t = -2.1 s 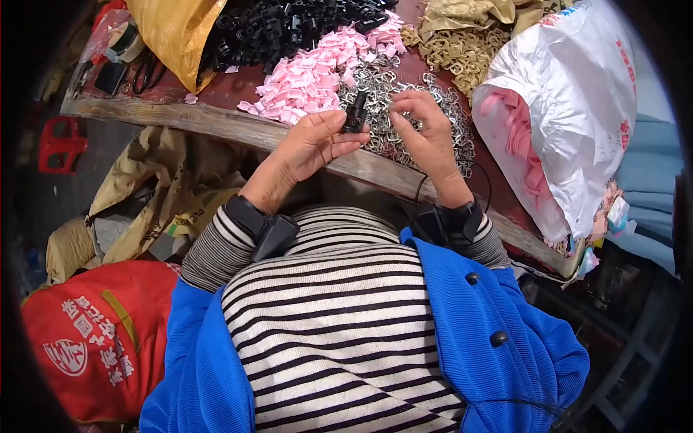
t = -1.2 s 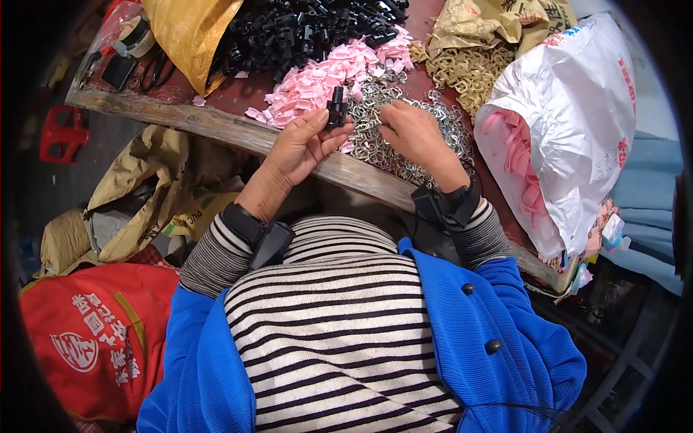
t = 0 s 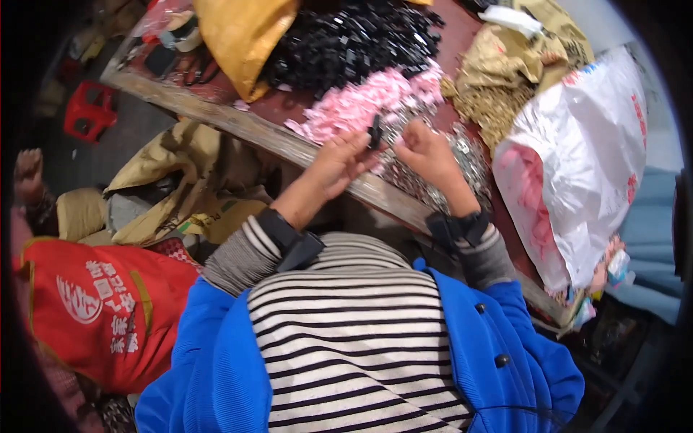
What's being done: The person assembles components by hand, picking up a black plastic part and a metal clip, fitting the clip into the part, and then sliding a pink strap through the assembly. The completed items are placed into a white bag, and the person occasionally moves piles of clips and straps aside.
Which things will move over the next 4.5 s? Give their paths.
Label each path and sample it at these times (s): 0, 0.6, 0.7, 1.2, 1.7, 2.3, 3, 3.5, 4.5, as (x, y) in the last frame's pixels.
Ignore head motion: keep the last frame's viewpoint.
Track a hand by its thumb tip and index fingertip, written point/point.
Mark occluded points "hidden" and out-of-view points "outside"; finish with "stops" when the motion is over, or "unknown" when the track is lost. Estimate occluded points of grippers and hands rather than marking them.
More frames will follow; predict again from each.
black plastic part: (375, 132) (390, 138) (389, 140) (386, 138) (384, 143) (371, 138) (401, 137) (395, 132) (389, 131)
small pink plastic piece: (398, 141) hidden hidden hidden hidden (392, 147) (412, 145) (425, 140) (423, 140)
left hand: (363, 135)/(375, 136) (380, 143)/(388, 141) (381, 143)/(388, 144) (378, 141)/(386, 140) (376, 144)/(385, 143) (363, 137)/(374, 135) (388, 137)/(397, 139) (380, 135)/(395, 135) (375, 132)/(391, 133)
right hand: (398, 144)/(408, 142) (395, 159)/(403, 157) (395, 159)/(402, 156) (393, 156)/(401, 152) (392, 160)/(403, 158) (388, 150)/(393, 147) (410, 153)/(407, 153) (430, 149)/(434, 142) (447, 103)/(457, 92)

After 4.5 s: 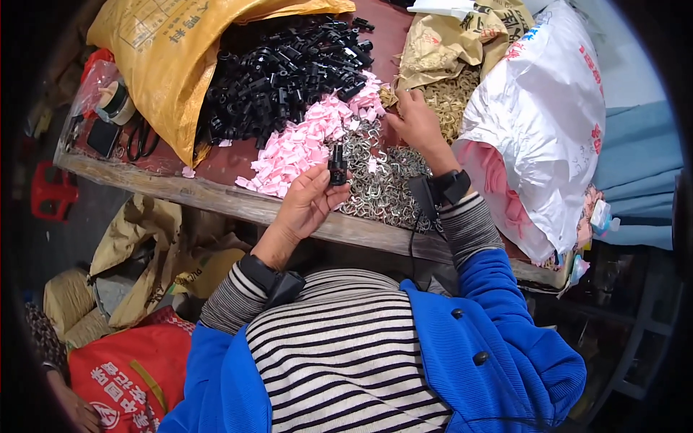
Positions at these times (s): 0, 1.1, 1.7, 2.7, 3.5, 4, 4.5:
black plastic part: (337, 166) (340, 164) (307, 156) (345, 167) (363, 172) (364, 176) (365, 179)
left hand: (322, 171)/(339, 166) (325, 172)/(343, 168) (291, 162)/(309, 155) (331, 173)/(348, 172) (347, 177)/(362, 175) (352, 183)/(363, 176) (352, 186)/(365, 179)
right hand: (390, 114)/(397, 99) (376, 115)/(378, 103) (365, 156)/(371, 150) (382, 172)/(387, 164) (385, 180)/(383, 188) (385, 185)/(383, 194) unknown

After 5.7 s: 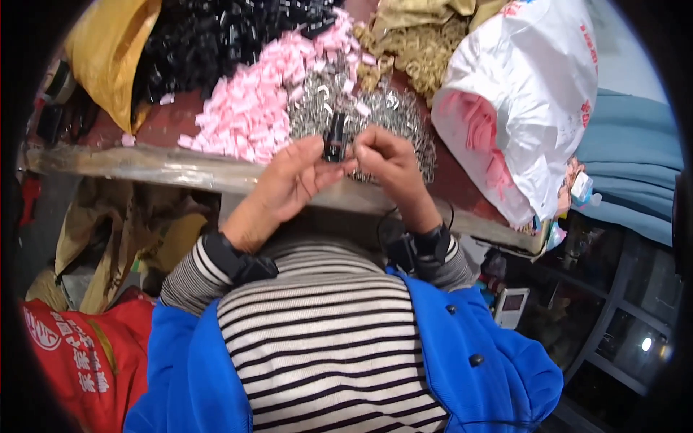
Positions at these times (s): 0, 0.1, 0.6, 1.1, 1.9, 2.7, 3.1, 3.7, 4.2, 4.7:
black plastic part: (336, 139) (336, 143) (347, 146) (346, 147) (325, 131) (232, 79) (253, 63) (315, 125) (325, 133) (316, 134)
tan plastic piece: hidden hidden hidden hidden hidden (360, 112) (364, 105) (331, 125) (331, 141) (315, 141)
left hand: (318, 136)/(339, 136) (318, 144)/(338, 144) (330, 151)/(342, 150) (334, 154)/(345, 154) (311, 143)/(323, 135) (160, 79)/(242, 36) (240, 86)/(272, 68) (301, 132)/(311, 125) (307, 139)/(319, 134) (305, 137)/(318, 137)
right hand: (358, 151)/(356, 153) (361, 151)/(361, 154) (358, 155)/(364, 155) (357, 162)/(360, 159) (373, 96)/(375, 89) (354, 118)/(363, 106) (379, 98)/(371, 100) (335, 123)/(328, 131) (342, 136)/(339, 138) (347, 121)/(349, 120)

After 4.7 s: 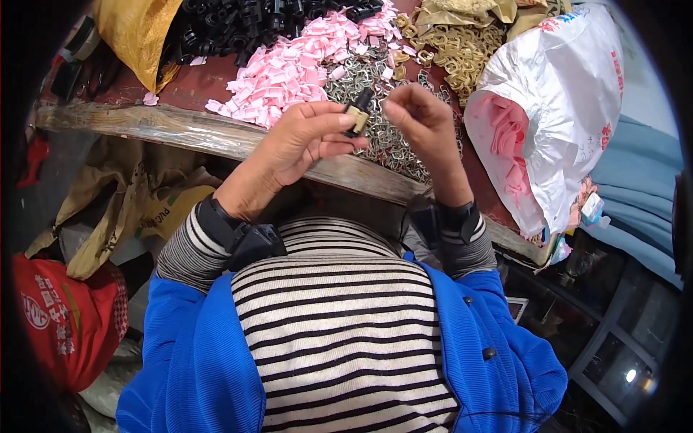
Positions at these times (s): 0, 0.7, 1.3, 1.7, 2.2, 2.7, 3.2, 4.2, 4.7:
black plastic part: (357, 113) (334, 90) (344, 100) (358, 110) (372, 130) (365, 127) (357, 123) (366, 140) (370, 155)
tan plastic piece: (356, 119) (334, 96) (346, 108) (356, 116) (359, 133) (356, 128) (346, 122) hidden hidden
small pink plastic piece: (387, 74) (388, 95) (391, 99) (366, 123) (367, 139) (360, 133) (351, 128) (364, 141) (364, 151)
pink plastic housing with strap: hidden hidden hidden hidden hidden hidden (503, 117) (407, 154) (390, 163)
left hand: (347, 114)/(358, 116) (320, 96)/(334, 95) (336, 107)/(344, 104) (344, 118)/(356, 115) (363, 138)/(371, 136) (356, 135)/(364, 127) (342, 128)/(349, 116) (360, 139)/(365, 131) (369, 154)/(371, 145)
right hand: (389, 105)/(390, 104) (395, 99)/(404, 88) (387, 105)/(386, 93) (359, 135)/(372, 116) (364, 159)/(388, 134) (485, 102)/(488, 101) (495, 120)/(505, 118) (390, 170)/(396, 134) (373, 177)/(380, 145)

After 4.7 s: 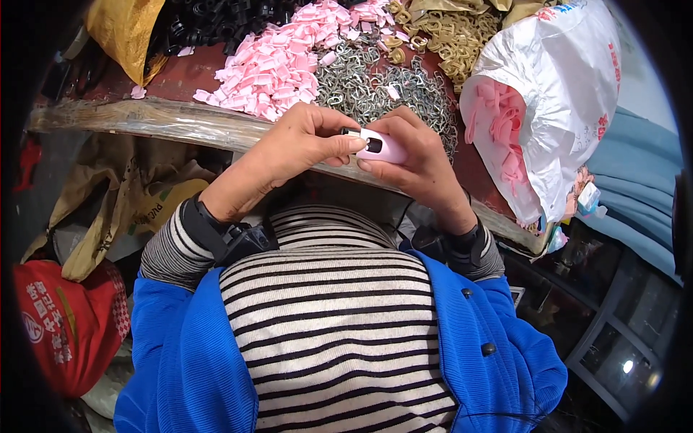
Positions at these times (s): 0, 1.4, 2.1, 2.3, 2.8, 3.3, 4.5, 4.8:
pink plastic housing with strap: (383, 148) (497, 197) hidden hidden hidden hidden hidden hidden
black plastic part: hidden hidden hidden (200, 24) (264, 73) (255, 88) (310, 95) (315, 99)
left hand: (361, 140)/(364, 131) (253, 25)/(243, 2) (216, 9)/outside (209, 22)/(203, 4) (254, 71)/(274, 50) (250, 83)/(279, 66) (339, 105)/(337, 95) (345, 108)/(342, 103)
right hand: (366, 163)/(373, 131) (504, 190)/(504, 176) (471, 306)/(473, 314) (504, 263)/(512, 264) (393, 96)/(395, 87) (368, 62)/(374, 55) (366, 88)/(362, 87) (356, 95)/(345, 84)

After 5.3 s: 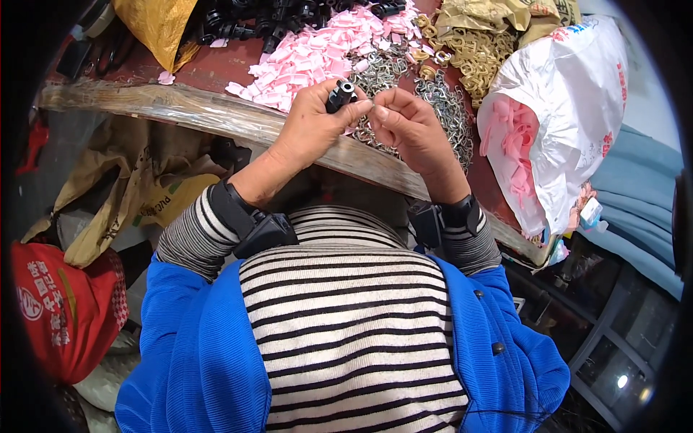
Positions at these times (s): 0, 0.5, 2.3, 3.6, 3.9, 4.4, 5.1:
black plastic part: (339, 96) (343, 99) (354, 98) hidden (365, 94) (366, 96) (372, 105)
metal clip: (371, 103) (373, 110) (378, 100) (398, 97) (400, 101) (384, 110) (376, 114)
left hand: (368, 103)/(366, 105) (370, 111)/(369, 109) (340, 100)/(357, 98) unknown
right hand: (381, 109)/(370, 102) (380, 114)/(373, 118) (383, 98)/(383, 87) (403, 101)/(401, 100) (406, 102)/(401, 102) (391, 110)/(387, 113) (386, 113)/(387, 107)

